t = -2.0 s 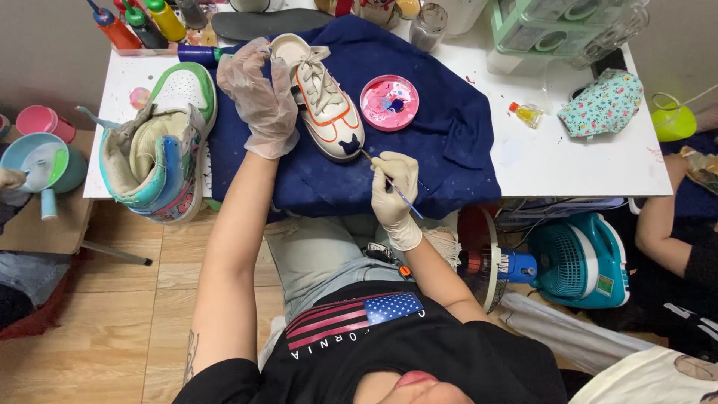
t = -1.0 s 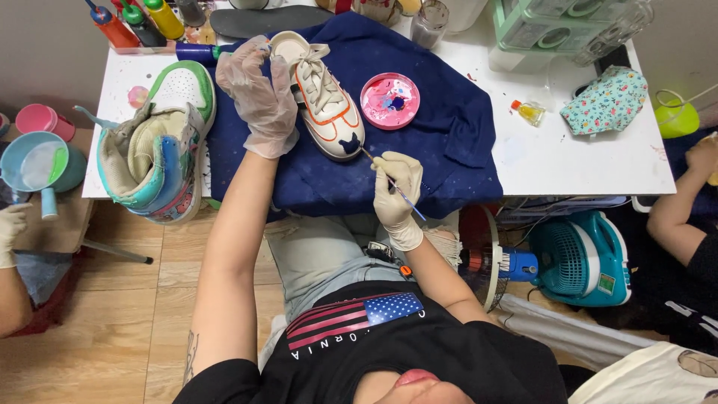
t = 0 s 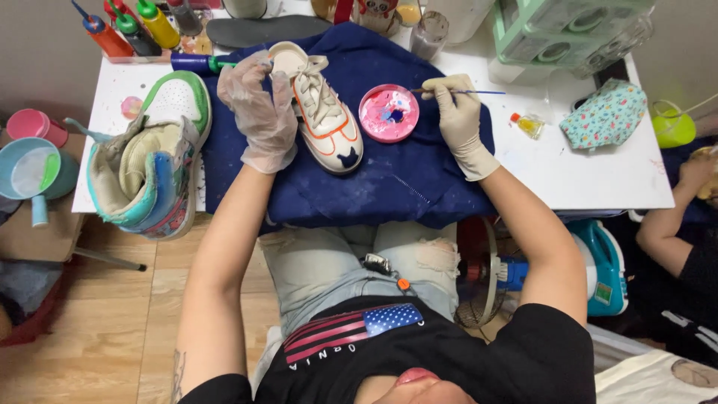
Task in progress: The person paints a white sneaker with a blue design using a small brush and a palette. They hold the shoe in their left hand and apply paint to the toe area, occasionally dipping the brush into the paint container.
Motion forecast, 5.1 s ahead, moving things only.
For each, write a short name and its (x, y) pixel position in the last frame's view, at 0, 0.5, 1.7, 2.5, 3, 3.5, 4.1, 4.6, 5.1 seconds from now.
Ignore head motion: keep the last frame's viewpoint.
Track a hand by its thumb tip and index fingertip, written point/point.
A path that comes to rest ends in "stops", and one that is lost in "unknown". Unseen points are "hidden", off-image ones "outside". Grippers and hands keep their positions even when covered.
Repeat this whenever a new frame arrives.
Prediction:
white sneaker with orange trim: (321, 111) (321, 111) (321, 111) (321, 111) (321, 111) (321, 111) (326, 118) (321, 119) (339, 126)
thin blue paintbrush: (458, 92) (440, 104) (441, 103) (452, 112) (421, 115) (410, 113) (410, 140) (473, 156) (417, 207)
left hand: (274, 76)/(270, 73) (228, 4)/(228, 2) (246, 3)/outside (243, 3)/(241, 6) (240, 11)/(241, 13) (255, 13)/(262, 6) (329, 60)/(307, 73) (330, 73)/(313, 83) (358, 87)/(356, 76)
right hand: (438, 82)/(428, 84) (422, 98)/(415, 103) (427, 94)/(416, 103) (430, 94)/(423, 87) (412, 111)/(397, 104) (414, 105)/(405, 100) (409, 132)/(391, 130) (469, 156)/(453, 147) (404, 201)/(391, 201)

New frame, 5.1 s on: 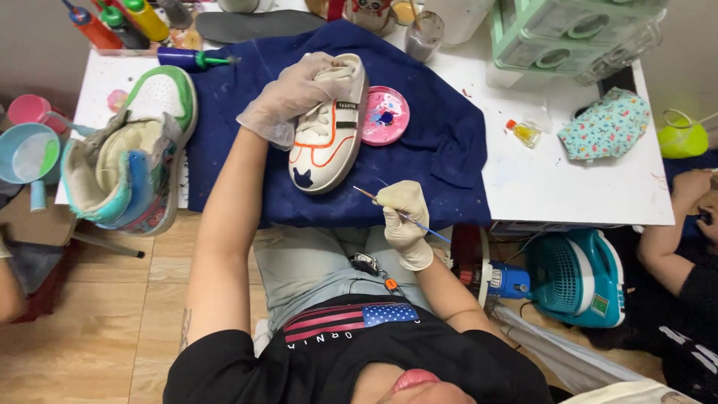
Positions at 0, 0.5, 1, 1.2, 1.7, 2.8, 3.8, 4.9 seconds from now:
thin blue paintbrush: (402, 214) (390, 201) (390, 202) (371, 215) (367, 217) (361, 213) (461, 188) (461, 159)
left hand: (344, 87)/(345, 75) (337, 78)/(335, 70) (338, 78)/(334, 71) (338, 78)/(333, 72) (338, 77)/(333, 74) (337, 78)/(331, 70) (346, 74)/(347, 71) (287, 21)/(281, 49)
right hand: (387, 207)/(376, 206) (377, 193)/(358, 184) (377, 194)/(365, 182) (359, 211)/(350, 196) (350, 207)/(343, 194) (352, 205)/(346, 195) (462, 176)/(449, 162) (445, 146)/(442, 139)

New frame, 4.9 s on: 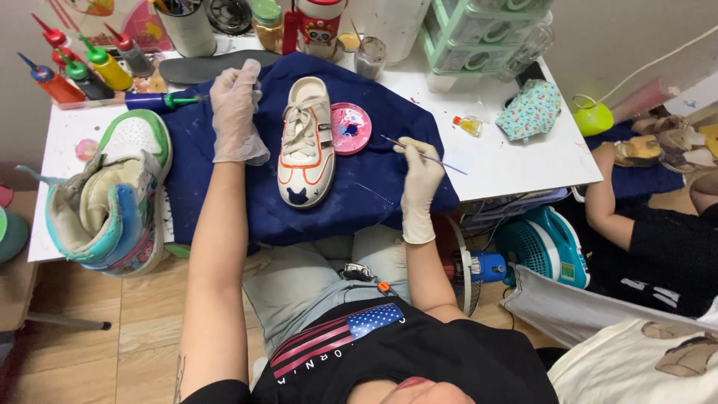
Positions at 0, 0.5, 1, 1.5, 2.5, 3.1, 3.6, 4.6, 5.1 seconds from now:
thin blue paintbrush: (424, 155) (382, 137) (394, 140) (371, 211) (358, 227) (358, 225) (360, 223) (363, 222) (365, 219)
left hand: (251, 60)/(248, 84) (277, 72)/(281, 79) (277, 74)/(278, 75) (282, 79)/(283, 87) (306, 105)/(295, 109) stops
right hand: (408, 146)/(404, 141) (369, 132)/(365, 125) (381, 130)/(373, 131) (354, 200)/(341, 198) (340, 214)/(333, 206) (342, 214)/(334, 207) (343, 210)/(336, 203) (345, 206)/(335, 204) (347, 204)/(338, 200)

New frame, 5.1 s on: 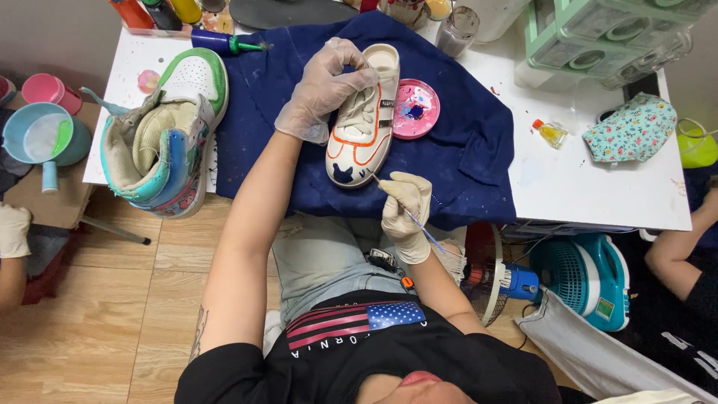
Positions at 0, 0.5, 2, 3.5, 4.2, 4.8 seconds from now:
thin blue paintbrush: (408, 213) (406, 218) (464, 181) (404, 220) stops
right hand: (393, 193)/(384, 187) (388, 202)/(380, 197) (446, 151)/(433, 146) (388, 198)/(381, 190) (395, 195)/(387, 192) (396, 197)/(380, 199)

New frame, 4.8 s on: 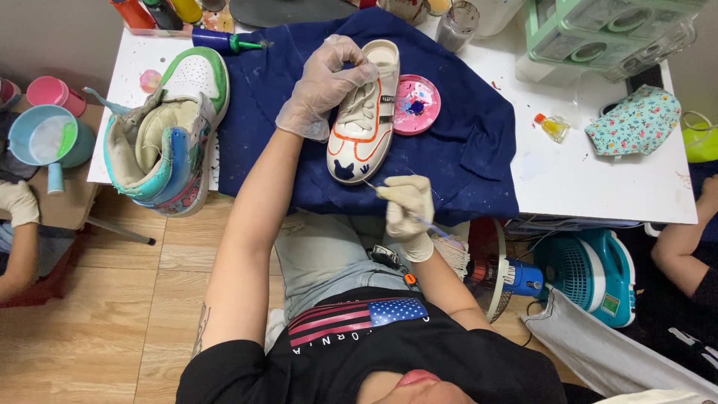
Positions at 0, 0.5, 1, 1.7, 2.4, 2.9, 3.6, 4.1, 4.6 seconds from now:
thin blue paintbrush: (408, 212) (498, 177) (461, 134) (451, 127) (467, 165) (438, 187) (420, 197) (425, 196) (428, 196)
left hand: (374, 69)/(362, 72) (358, 54)/(360, 64) (368, 59)/(364, 72) (366, 55)/(356, 76) (361, 50)/(369, 52) (352, 47)/(364, 39) (356, 50)/(365, 48) stops
right hand: (396, 192)/(380, 194) (483, 154)/(482, 145) (443, 116)/(443, 113) (437, 117)/(433, 108) (446, 153)/(444, 142) (412, 171)/(403, 170) (392, 178)/(384, 180) (398, 177)/(389, 179) (403, 178)/(394, 180)

